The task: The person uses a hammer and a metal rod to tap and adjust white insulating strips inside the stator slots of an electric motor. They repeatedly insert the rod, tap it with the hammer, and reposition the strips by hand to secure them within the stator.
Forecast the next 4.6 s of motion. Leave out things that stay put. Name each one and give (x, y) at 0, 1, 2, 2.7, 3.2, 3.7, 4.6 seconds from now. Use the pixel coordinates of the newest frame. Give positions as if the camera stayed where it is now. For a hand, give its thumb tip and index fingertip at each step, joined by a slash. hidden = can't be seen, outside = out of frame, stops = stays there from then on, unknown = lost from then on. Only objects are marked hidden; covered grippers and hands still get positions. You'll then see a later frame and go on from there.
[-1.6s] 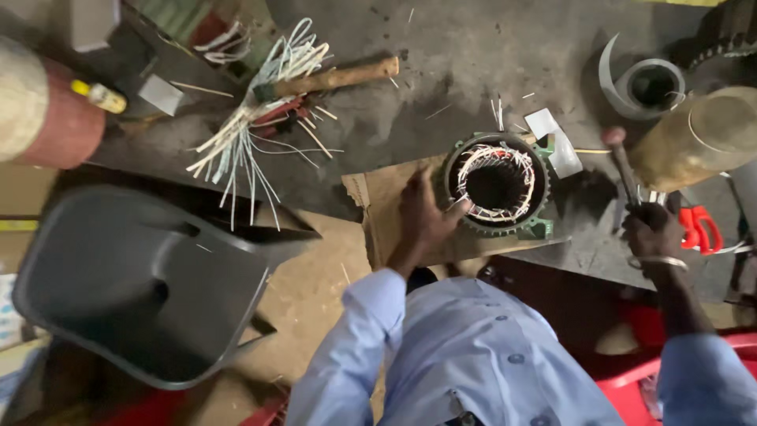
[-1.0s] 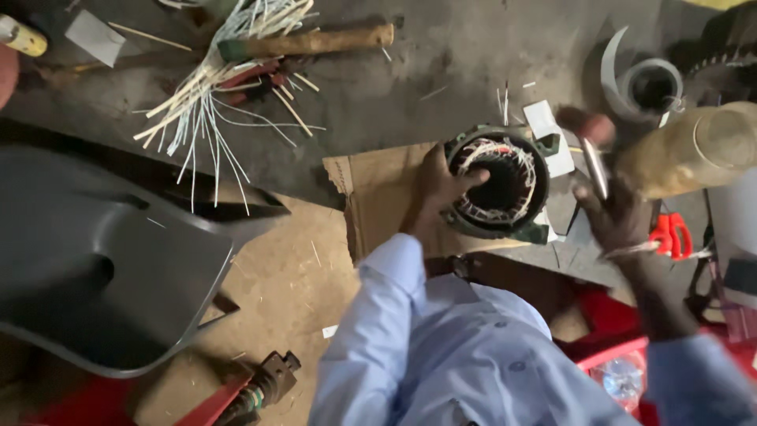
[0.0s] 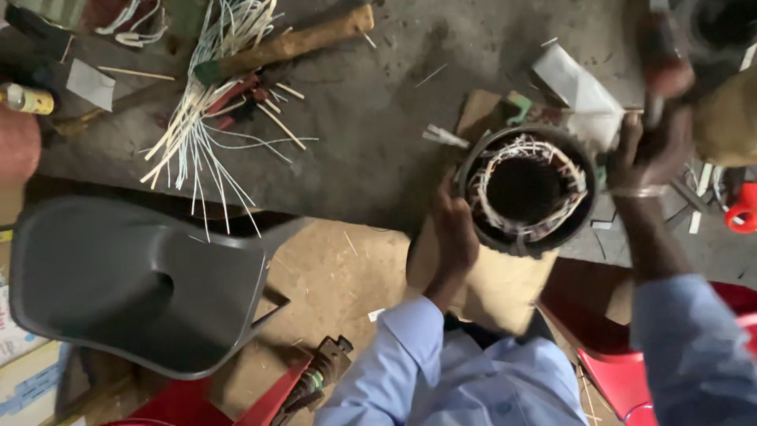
green motor stator with white-laced windings: (525, 189) (552, 193) (543, 190) (535, 191) stops
red-headed hammer with black grip: (656, 101) (688, 244) (607, 381) (604, 322) (626, 338) (551, 298) (674, 325)
brown cardboard sheet: (503, 231) (549, 222) (573, 210) (573, 210) (573, 210) (560, 194) (555, 198)
white rectangular insulation paper: (575, 85) (549, 44) stops
left hand: (462, 200)/(454, 174) (505, 136)/(496, 124) (512, 206)/(503, 165) (500, 185)/(490, 149) (502, 272)/(527, 296) (545, 261)/(544, 241) (488, 252)/(485, 244)
right hand: (627, 113)/(644, 116) (657, 239)/(661, 225) (603, 378)/(614, 363) (594, 334)/(583, 313) (624, 321)/(605, 340) (603, 258)/(592, 264) (638, 310)/(651, 308)

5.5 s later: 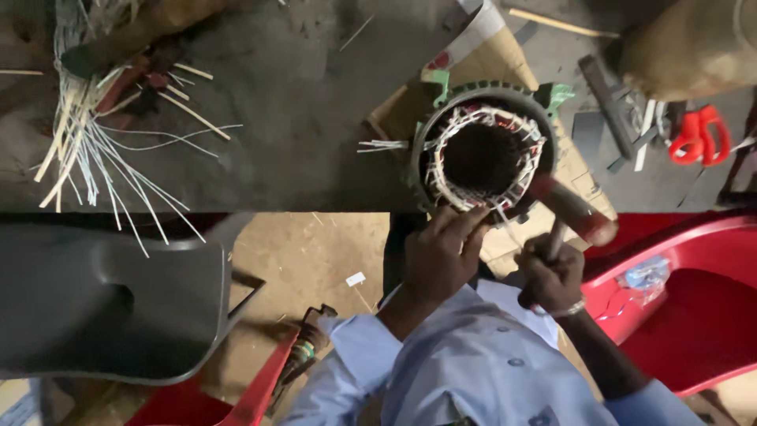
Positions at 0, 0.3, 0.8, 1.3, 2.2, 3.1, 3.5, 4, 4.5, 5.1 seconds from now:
green motor stator with white-laced windings: (485, 154) (480, 154) (462, 153) (458, 160) (448, 155) (454, 150) (469, 151) (481, 151) (483, 154) (489, 165)
red-headed hammer with black grip: (554, 246) (567, 217) (576, 154) (501, 142) (481, 141) (488, 134) (508, 162) (541, 180) (536, 201) (618, 255)
left hand: (486, 227)/(487, 211) (480, 220)/(477, 211) (466, 206)/(463, 217) (446, 198)/(444, 201) (437, 206)/(432, 209) (449, 209)/(438, 207) (466, 232)/(466, 209) (502, 228)/(506, 222) (505, 242)/(500, 239) (512, 270)/(508, 265)
right hand: (526, 255)/(526, 252) (550, 241)/(542, 223) (532, 194)/(545, 178) (486, 176)/(488, 155) (475, 170)/(480, 149) (479, 165)/(482, 144) (495, 200)/(498, 184) (524, 221)/(534, 210) (527, 230)/(526, 223) (621, 270)/(612, 294)

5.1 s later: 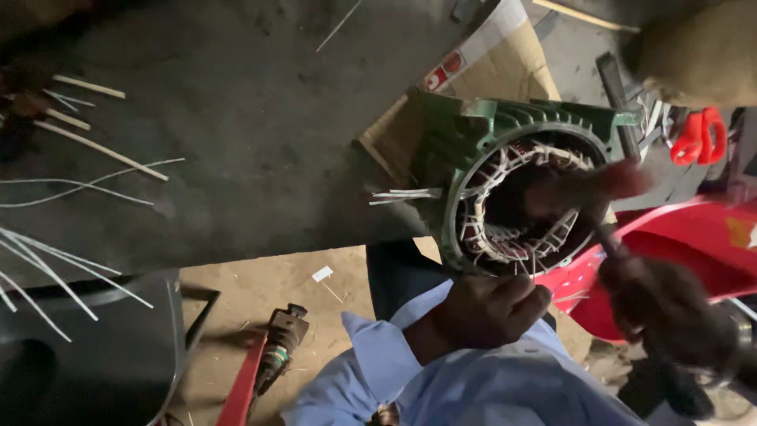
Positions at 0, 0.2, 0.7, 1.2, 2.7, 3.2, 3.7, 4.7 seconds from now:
green motor stator with white-laced windings: (518, 195) (523, 194) (519, 201) (512, 211) (521, 180) (518, 177) (528, 180) (490, 164)
red-headed hammer with black grip: (617, 254) (612, 263) (610, 274) (575, 292) (595, 251) (624, 218) (611, 213) (544, 251)
left hand: (538, 301)/(533, 296) (537, 308)/(540, 297) (532, 313)/(537, 303) (528, 320)/(518, 317) (522, 277)/(525, 275) (517, 281)/(526, 273) (533, 296)/(537, 286) (473, 241)/(485, 243)
right hand: (624, 273)/(611, 293) (611, 282)/(614, 309) (614, 300)/(620, 290) (560, 302)/(555, 330) (586, 252)/(595, 248) (625, 240)/(621, 231) (632, 225)/(625, 215) (537, 266)/(552, 259)

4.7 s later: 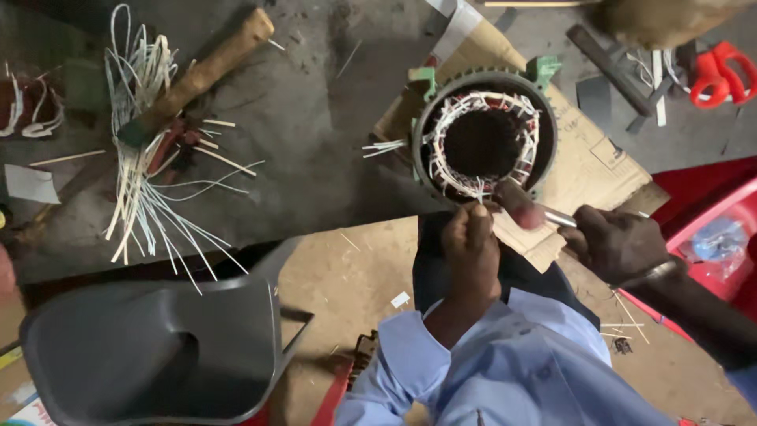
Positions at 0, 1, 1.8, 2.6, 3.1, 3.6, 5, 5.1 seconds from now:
green motor stator with white-laced windings: (484, 138) (456, 138) (467, 133) (457, 133) (451, 125) (465, 126) (459, 121) (457, 120)
red-headed hammer with black grip: (574, 224) (609, 151) stops
left hand: (479, 206)/(496, 212) (451, 197)/(461, 198) (439, 153)/(436, 150) (403, 168)/(404, 179) (428, 170)/(422, 167) (454, 208)/(448, 197) (426, 174)/(420, 170) (428, 174)/(417, 171)
right hand: (566, 238)/(585, 231) (507, 183)/(506, 160) (477, 210)/(471, 191) (463, 190)/(465, 176) (459, 167)/(468, 165) (454, 188)/(455, 176) (451, 194)/(446, 167) (450, 192)/(445, 167)

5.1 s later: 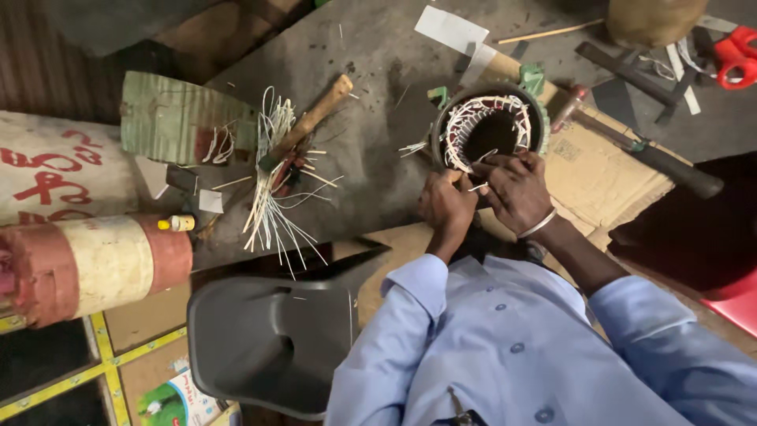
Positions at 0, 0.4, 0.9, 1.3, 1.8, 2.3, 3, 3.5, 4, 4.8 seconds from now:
green motor stator with white-laced windings: (488, 133) (486, 132) (488, 135) (507, 137) (504, 138) (499, 138) (506, 146) (510, 145) (512, 143) (519, 141)
red-headed hammer with black grip: (627, 142) (627, 142) (627, 142) (627, 142) (627, 142) (627, 142) (627, 142) (627, 142) (680, 159) (648, 339)
left hand: (471, 182)/(461, 180) (444, 157)/(436, 153) (465, 200)/(456, 203) (509, 88)/(514, 106) (469, 165)/(465, 164) (445, 150)/(442, 149) (464, 192)/(462, 188) (503, 198)/(488, 191) (479, 169)/(480, 161) (490, 175)/(482, 164)
right hand: (484, 191)/(477, 169) (479, 184)/(472, 165) (483, 183)/(477, 167) (467, 203)/(481, 170) (470, 194)/(483, 169) (462, 193)/(477, 166) (464, 190)/(486, 178) (547, 200)/(562, 166) (678, 182)/(698, 187) (595, 340)/(604, 343)

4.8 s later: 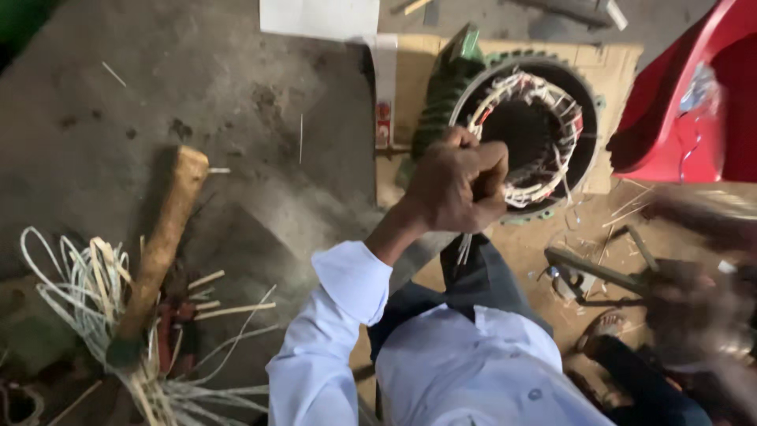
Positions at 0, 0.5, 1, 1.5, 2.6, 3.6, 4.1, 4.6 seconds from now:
green motor stator with white-laced windings: (516, 136) (515, 135) (516, 133) (514, 132) (509, 136) (503, 132) (462, 140) (474, 127)
red-headed hammer with black grip: (704, 260) (596, 265) (615, 242) (596, 255) (626, 235) (608, 179) (584, 89) (584, 89)
left hand: (494, 191)/(484, 185) (488, 194)/(476, 187) (489, 194)/(477, 185) (487, 188)/(470, 183) (480, 187)/(462, 180) (493, 194)/(475, 198) (394, 111)/(408, 127) (427, 60)/(433, 86)
right hand: (642, 281)/(642, 277) (595, 270)/(600, 268) (623, 259)/(626, 261) (601, 275)/(612, 265) (628, 258)/(639, 249) (586, 185)/(602, 188) (497, 185)/(492, 169) (482, 198)/(484, 185)

